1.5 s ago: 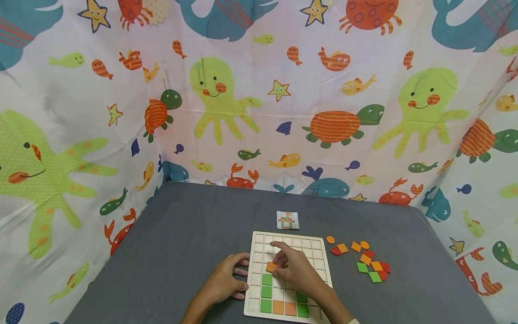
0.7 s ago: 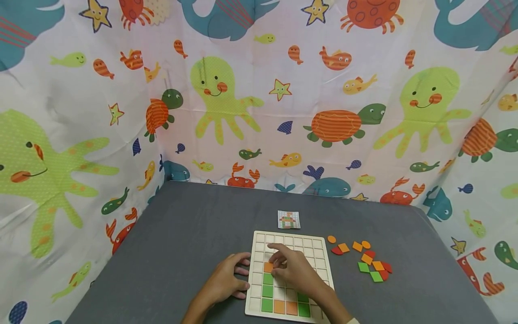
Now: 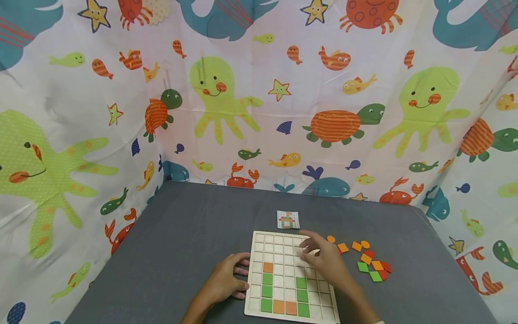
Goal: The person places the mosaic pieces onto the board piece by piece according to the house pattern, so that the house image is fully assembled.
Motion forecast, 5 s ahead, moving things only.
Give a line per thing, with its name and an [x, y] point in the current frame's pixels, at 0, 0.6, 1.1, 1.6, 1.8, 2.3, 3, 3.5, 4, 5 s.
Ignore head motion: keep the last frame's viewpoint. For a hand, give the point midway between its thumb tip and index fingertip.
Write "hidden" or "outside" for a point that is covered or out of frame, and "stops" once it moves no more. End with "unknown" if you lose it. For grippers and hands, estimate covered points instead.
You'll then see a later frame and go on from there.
orange square tile: [343, 248] [343, 248] [343, 248] [343, 248] [343, 248] [344, 251] [333, 250] [315, 253] [298, 258] [280, 268]
right hand: [302, 242] [326, 235] [340, 236] [344, 239] [344, 241] [347, 243] [336, 240] [318, 242] [301, 248] [281, 257]

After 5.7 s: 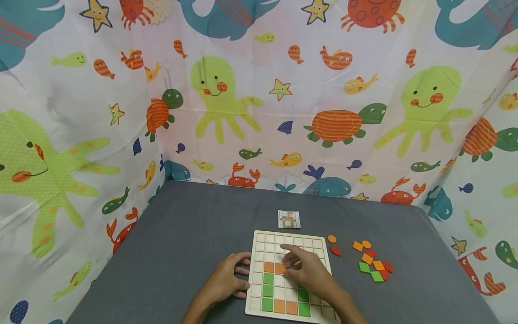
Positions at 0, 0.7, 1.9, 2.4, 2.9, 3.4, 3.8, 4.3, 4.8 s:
orange square tile: [358, 246] [358, 246] [358, 246] [357, 245] [357, 248] [354, 248] [341, 249] [324, 254] [309, 261]
right hand: [283, 257] [311, 243] [354, 239] [358, 241] [359, 242] [356, 241] [344, 242] [327, 246] [312, 251]

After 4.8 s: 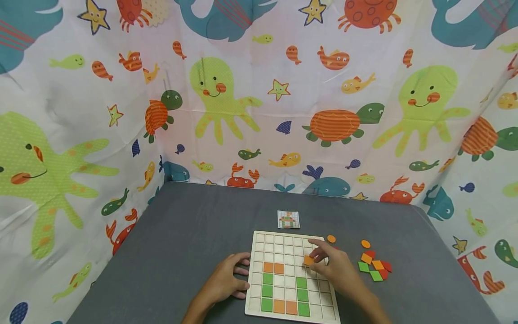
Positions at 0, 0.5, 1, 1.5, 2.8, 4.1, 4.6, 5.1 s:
orange square tile: [308, 261] [298, 265] [292, 269] stops
orange square tile: [366, 258] [366, 258] [366, 258] [366, 258] [366, 258] [365, 258] [357, 258] [355, 259]
right hand: [311, 251] [299, 255] [292, 259] [291, 259] [344, 245] [362, 249] [360, 252] [358, 252]

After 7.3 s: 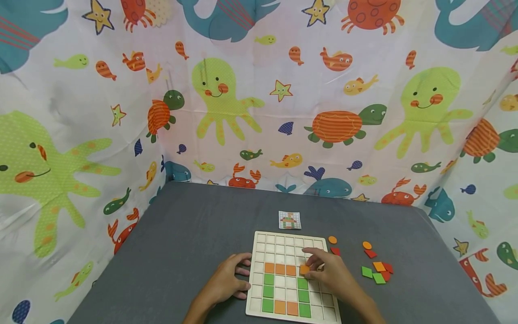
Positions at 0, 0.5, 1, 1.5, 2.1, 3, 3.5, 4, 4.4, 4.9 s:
red quarter-circle tile: [336, 251] [336, 251] [336, 251] [336, 251] [336, 251] [338, 261] [338, 263] [323, 266] [316, 269] [313, 272]
right hand: [305, 261] [302, 263] [317, 257] [333, 250] [337, 248] [337, 255] [337, 255] [322, 258] [316, 262] [313, 264]

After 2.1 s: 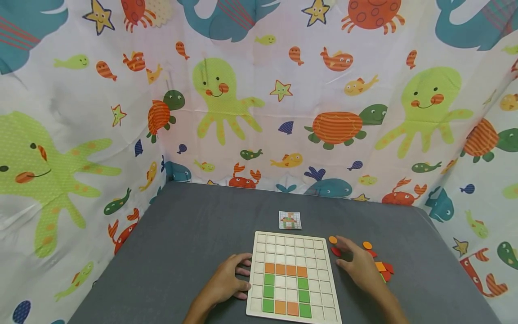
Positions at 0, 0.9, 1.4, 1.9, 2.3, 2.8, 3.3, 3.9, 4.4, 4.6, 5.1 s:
red quarter-circle tile: [336, 252] [339, 261] [338, 263] [323, 266] [316, 269] [313, 271] stops
right hand: [337, 248] [337, 255] [337, 255] [323, 258] [316, 262] [313, 264] [313, 263] [338, 249] [358, 244] [363, 245] [369, 246]

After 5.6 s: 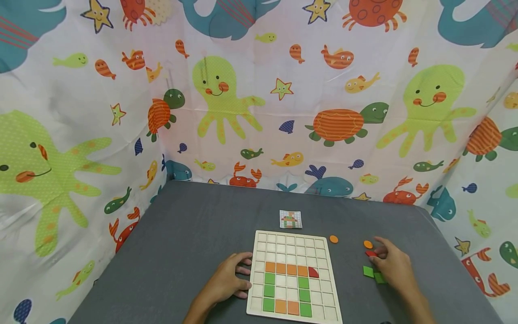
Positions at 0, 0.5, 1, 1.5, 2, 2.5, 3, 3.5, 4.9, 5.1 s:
red quarter-circle tile: [371, 254] [357, 250] [322, 250] [296, 255] [277, 259] [265, 264] [260, 266] stops
right hand: [374, 247] [359, 243] [325, 241] [299, 245] [280, 247] [266, 254] [261, 256] [260, 258] [270, 252] [281, 247]

